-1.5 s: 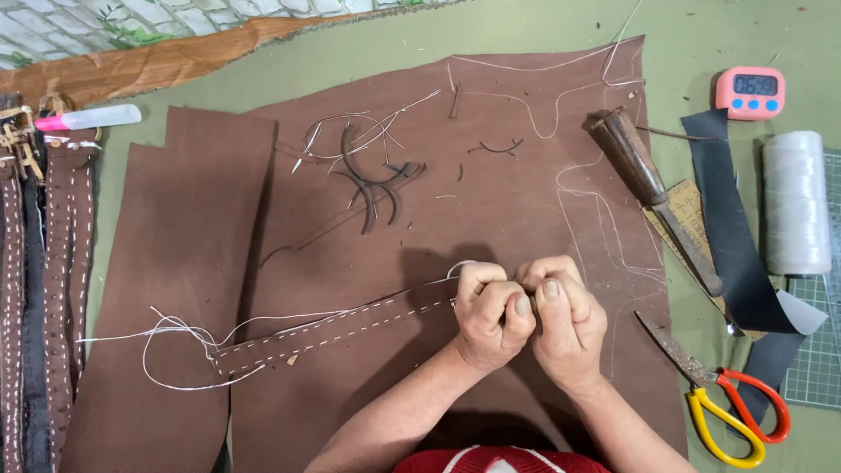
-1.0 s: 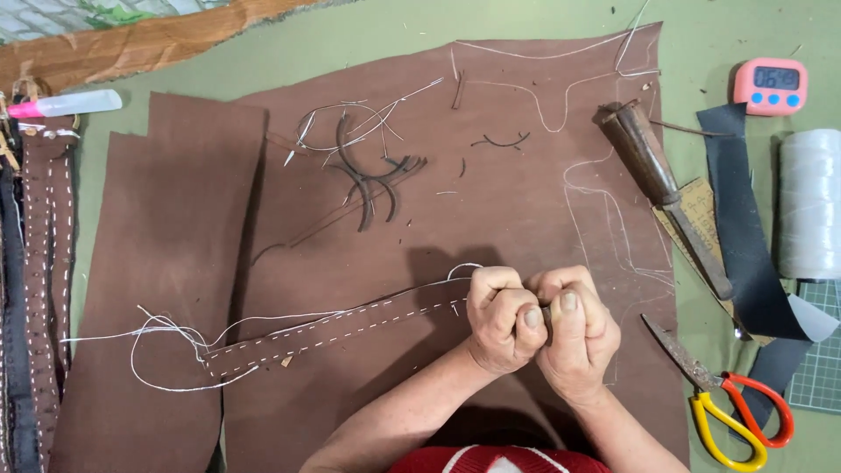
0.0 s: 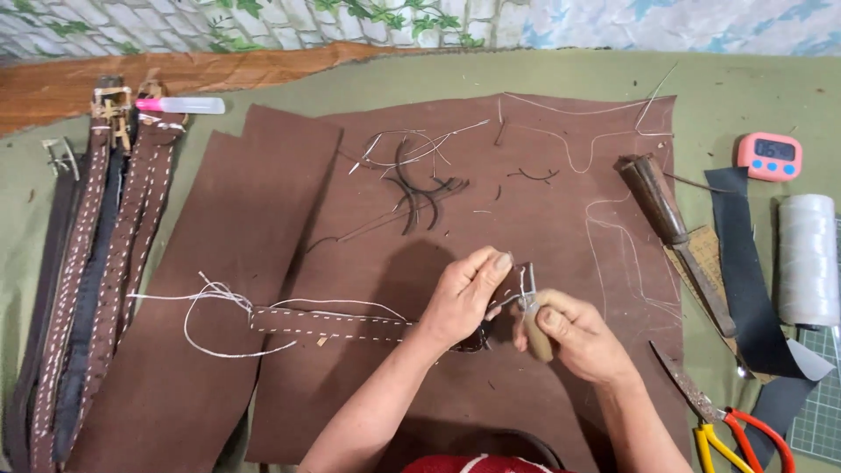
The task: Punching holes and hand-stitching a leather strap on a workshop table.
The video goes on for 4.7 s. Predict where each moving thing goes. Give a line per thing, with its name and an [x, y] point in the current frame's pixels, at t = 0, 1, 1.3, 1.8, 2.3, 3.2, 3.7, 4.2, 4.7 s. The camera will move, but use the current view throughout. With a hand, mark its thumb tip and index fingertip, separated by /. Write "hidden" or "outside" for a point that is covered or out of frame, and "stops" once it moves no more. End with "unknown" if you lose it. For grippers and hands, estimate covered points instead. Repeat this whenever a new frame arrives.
brown leather strap with white stitching: [381, 328] [383, 346] [384, 347] [365, 333] [352, 333] [362, 334] [362, 333] [361, 331] [382, 339]
wooden-handled stitching awl: [536, 328] [526, 310] [522, 314] [525, 326] [525, 335] [520, 335] [527, 333] [524, 329] [511, 322]
white stitching thread: [506, 300] [514, 323] [505, 321] [481, 315] [480, 322] [502, 327] [484, 315] [469, 314] [475, 302]
left hand: [504, 256]/[508, 287] [513, 351]/[483, 329] [507, 340]/[501, 330] [459, 322]/[467, 323] [464, 316]/[462, 317] [497, 324]/[495, 324] [469, 330]/[467, 330] [428, 313]/[435, 324] [519, 346]/[475, 301]
right hand: [539, 310]/[513, 309] [513, 317]/[524, 296] [506, 320]/[519, 298] [504, 330]/[512, 314] [502, 340]/[508, 326] [503, 341]/[507, 326] [505, 336]/[508, 321] [509, 336]/[511, 329] [501, 327]/[504, 325]

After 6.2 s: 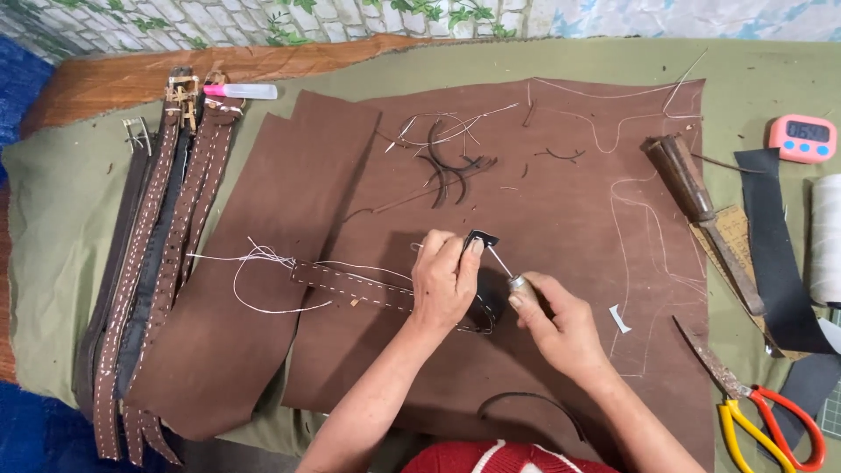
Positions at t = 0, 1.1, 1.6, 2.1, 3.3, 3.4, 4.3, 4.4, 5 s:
wooden-handled stitching awl: [520, 288] [527, 284] [533, 277] [530, 290] [534, 312] [535, 300] [531, 286] stops
left hand: [474, 244]/[473, 250] [492, 233]/[487, 216] [494, 229]/[499, 215] [480, 229]/[487, 219] [499, 246]/[514, 235] [502, 243]/[515, 231] [492, 230]/[506, 217] [490, 231]/[510, 220] [466, 185]/[482, 176]
right hand: [515, 298]/[512, 285] [532, 285]/[518, 275] [546, 278]/[525, 267] [542, 282]/[526, 285] [541, 296]/[508, 296] [535, 297]/[511, 291] [519, 301]/[529, 275] [518, 302]/[535, 275] [538, 273]/[519, 279]

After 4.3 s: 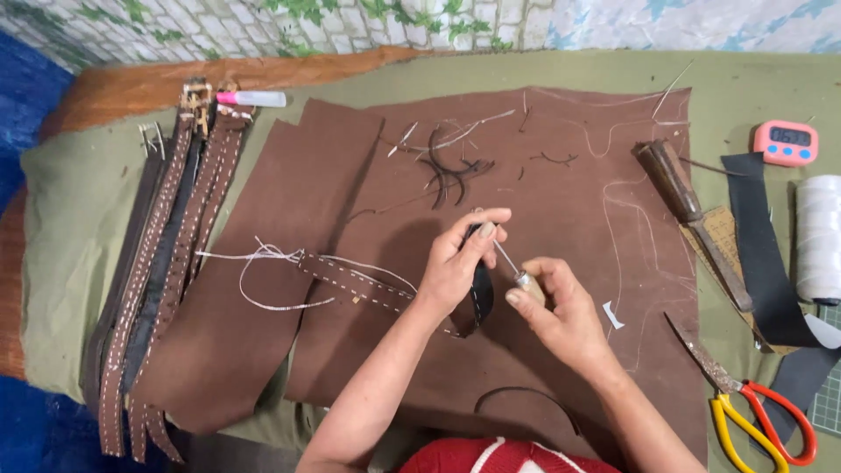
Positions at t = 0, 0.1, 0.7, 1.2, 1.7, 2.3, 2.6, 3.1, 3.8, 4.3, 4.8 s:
brown leather strap with white stitching: [398, 300] [399, 302] [392, 298] [395, 298] [404, 298] [411, 300] [431, 301] [464, 298] [447, 297] [417, 260] [401, 272]
wooden-handled stitching awl: [526, 282] [525, 284] [523, 280] [587, 216] [546, 186] [694, 192] [572, 236] [656, 267] [618, 277] [559, 228] [571, 238]
white stitching thread: hidden hidden hidden hidden [502, 201] [569, 214] stops
left hand: [487, 226]/[500, 215] [485, 228]/[504, 217] [462, 185]/[478, 177] [461, 169]/[482, 165] [468, 184]/[489, 176] [484, 209]/[505, 219] [554, 294]/[552, 228] [422, 310]/[410, 279] [355, 302]/[353, 290] [422, 239]/[423, 218] [522, 255]/[524, 238]
right hand: [514, 297]/[523, 272] [513, 298]/[529, 273] [531, 269]/[513, 276] [551, 220]/[564, 215] [508, 199]/[524, 191] [657, 200]/[660, 202] [548, 252]/[562, 255] [626, 282]/[637, 279] [594, 294]/[597, 283] [536, 246]/[542, 238] [546, 252]/[553, 242]

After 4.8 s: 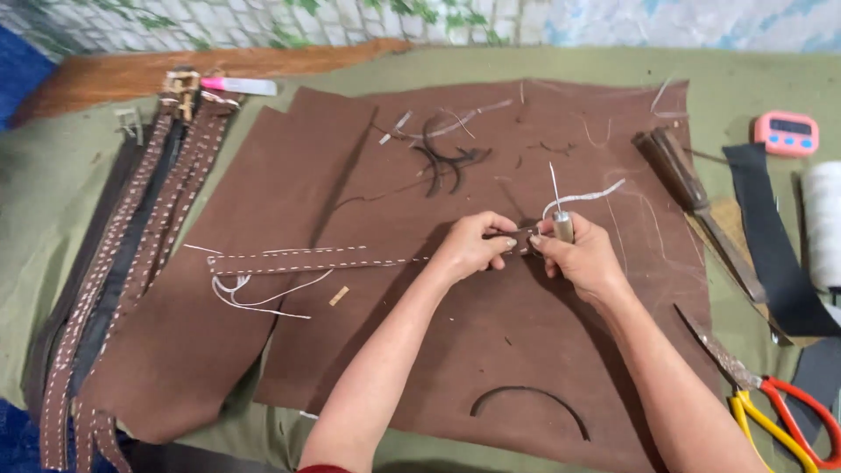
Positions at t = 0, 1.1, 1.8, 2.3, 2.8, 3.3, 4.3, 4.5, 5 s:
brown leather strap with white stitching: [381, 258] [367, 250] [368, 251] [366, 246] [363, 248] [363, 248] [375, 246] stops
wooden-handled stitching awl: [562, 222] [545, 259] [546, 261] [544, 263] [570, 250] [597, 221] [712, 177] [686, 180] [611, 187]
white stitching thread: [582, 197] [582, 197] [582, 197] [582, 197] [582, 197] [582, 197] [631, 218] [625, 217] [586, 221]
right hand: [536, 237]/[543, 227] [545, 270]/[537, 246] [545, 270]/[537, 246] [540, 274]/[533, 247] [565, 269]/[568, 230] [569, 234]/[581, 218] [685, 187]/[682, 198] [669, 183]/[668, 198] [595, 193]/[608, 179]

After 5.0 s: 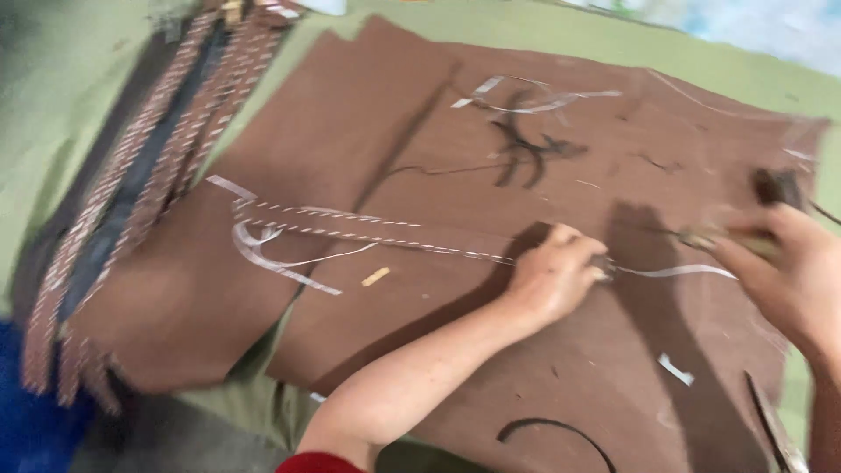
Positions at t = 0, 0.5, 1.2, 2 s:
wooden-handled stitching awl: [729, 242] [761, 239] [717, 260] [715, 255]
right hand: [707, 243]/[727, 230] [715, 223]/[723, 220] [717, 244]/[696, 252] [699, 239]/[671, 251]

